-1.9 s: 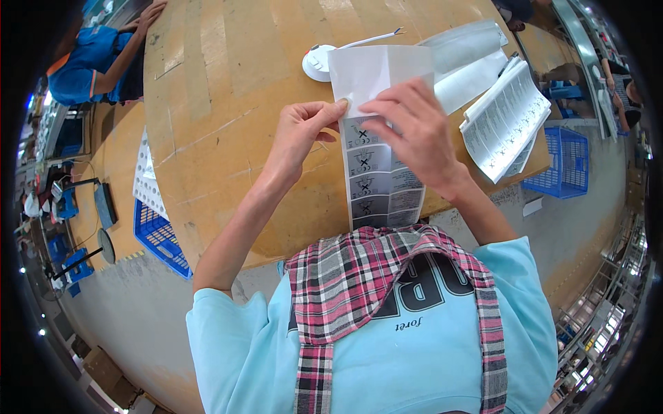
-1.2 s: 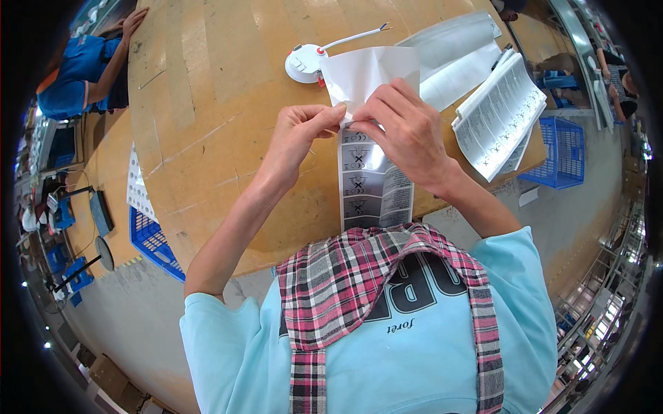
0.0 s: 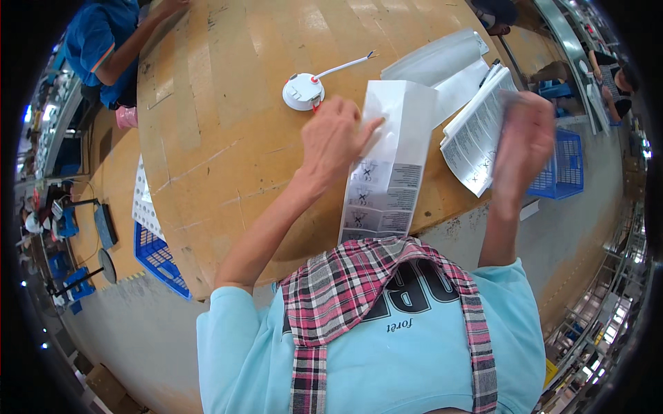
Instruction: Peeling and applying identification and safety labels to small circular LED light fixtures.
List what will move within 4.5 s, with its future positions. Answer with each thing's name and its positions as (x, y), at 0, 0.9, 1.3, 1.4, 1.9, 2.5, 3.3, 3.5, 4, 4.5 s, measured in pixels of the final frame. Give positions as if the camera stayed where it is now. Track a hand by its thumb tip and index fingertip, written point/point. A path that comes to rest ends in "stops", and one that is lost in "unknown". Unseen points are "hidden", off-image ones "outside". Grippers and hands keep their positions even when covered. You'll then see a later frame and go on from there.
silver safety label: (510, 103) (286, 143) (309, 109) (285, 115) (249, 153) (255, 147) (256, 148) (258, 146) (255, 146) (256, 136)
round white LED light with red clips: (302, 92) (233, 164) (250, 158) (255, 158) (276, 187) (276, 187) (276, 187) (276, 187) (276, 187) (269, 183)
left hand: (369, 122)/(350, 117) (290, 134)/(294, 128) (271, 148)/(242, 133) (275, 158)/(241, 140) (238, 160)/(234, 141) (251, 139)/(255, 142) (252, 140)/(255, 137) (252, 139)/(257, 136) (259, 137)/(264, 135) (254, 149)/(242, 137)
right hand: (516, 102)/(516, 99) (313, 111)/(317, 80) (322, 100)/(323, 102) (315, 105)/(316, 108) (285, 133)/(288, 134) (289, 134)/(290, 130) (290, 135)/(292, 130) (292, 135)/(293, 128) (282, 135)/(288, 116) (278, 133)/(287, 128)

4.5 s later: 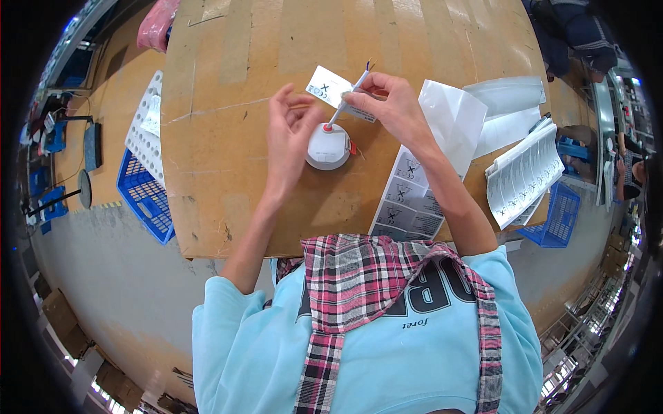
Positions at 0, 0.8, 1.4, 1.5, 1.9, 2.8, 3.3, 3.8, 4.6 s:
silver safety label: (338, 93) (327, 109) (332, 115) (331, 114) (336, 109) (342, 102) (344, 99) (346, 98) (349, 97)
round white LED light with red clips: (327, 147) (343, 156) stops
left hand: (316, 104)/(301, 87) (328, 92)/(338, 71) (357, 103)/(376, 91) (356, 101)/(370, 92) (350, 96)/(351, 98) (338, 86)/(341, 89) stops
right hand: (347, 98)/(353, 96) (351, 107)/(354, 102) (358, 117)/(357, 108) (358, 117)/(357, 108) (358, 114)/(362, 106) (363, 105)/(369, 100) (364, 103)/(369, 96) stops

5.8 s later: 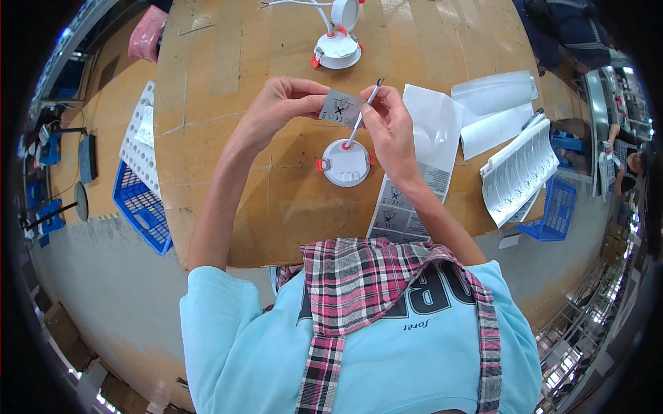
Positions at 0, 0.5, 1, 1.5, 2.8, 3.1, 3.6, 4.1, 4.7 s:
silver safety label: (341, 109) (340, 110) (337, 110) (340, 105) (325, 111) (332, 117) (351, 96) (342, 99) (343, 89)
round white LED light with red clips: (346, 162) (346, 162) (346, 162) (348, 162) (277, 195) (283, 197) (342, 161) (348, 164) (345, 147)
left hand: (328, 101)/(334, 99) (323, 98)/(330, 100) (326, 103)/(328, 107) (342, 160)/(324, 122) (261, 180)/(288, 151) (265, 183)/(295, 159) (350, 192)/(348, 139) (351, 183)/(345, 136) (350, 164)/(344, 120)
right hand: (364, 105)/(363, 98) (361, 106)/(360, 98) (356, 108)/(356, 97) (355, 108)/(353, 113) (400, 85)/(333, 109) (387, 90)/(339, 105) (388, 102)/(373, 94) (363, 98)/(358, 108) (360, 108)/(357, 110)

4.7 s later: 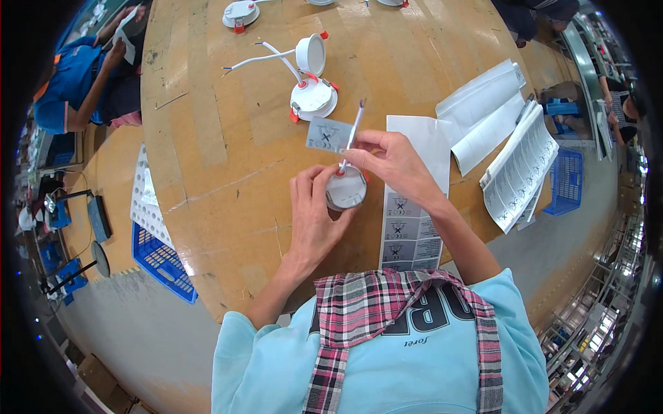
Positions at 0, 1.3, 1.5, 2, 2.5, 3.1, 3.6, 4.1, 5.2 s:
silver safety label: (328, 136) (221, 127) (222, 134) (315, 166) (307, 191) (309, 192) (346, 162) (391, 161) (310, 161)
round white LED light with red clips: (344, 187) (264, 162) (275, 176) (333, 204) (332, 227) (331, 227) (349, 234) (386, 228) (343, 236)
round white LED light with red clips: (313, 99) (313, 169) stops
left hand: (351, 206)/(336, 167) (278, 173)/(243, 152) (289, 192)/(249, 165) (319, 219)/(294, 184) (286, 183)/(298, 188) (280, 193)/(300, 183) (333, 233)/(320, 191) (387, 246)/(394, 215) (347, 257)/(346, 239)
right hand: (349, 155)/(346, 153) (323, 182)/(320, 150) (310, 164)/(315, 140) (319, 155)/(327, 164) (313, 173)/(321, 187) (314, 171)/(322, 189) (348, 138)/(337, 167) (369, 139)/(373, 168) (353, 165)/(333, 174)

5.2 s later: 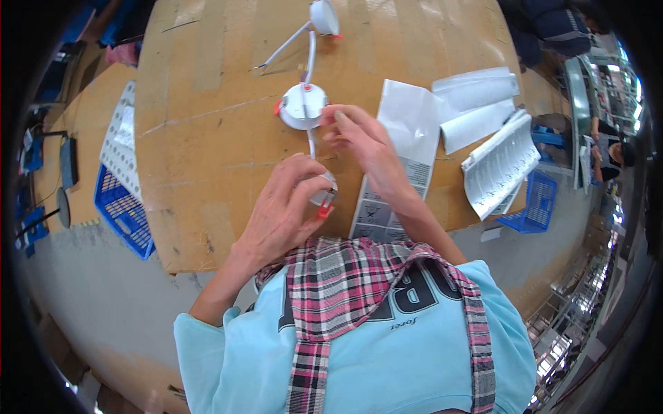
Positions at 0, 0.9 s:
silver safety label: (305, 100) (243, 152)
round white LED light with red clips: (319, 188) (289, 181)
left hand: (320, 211)/(326, 185) (246, 165)/(237, 153)
right hand: (347, 112)/(324, 119) (303, 167)/(299, 162)

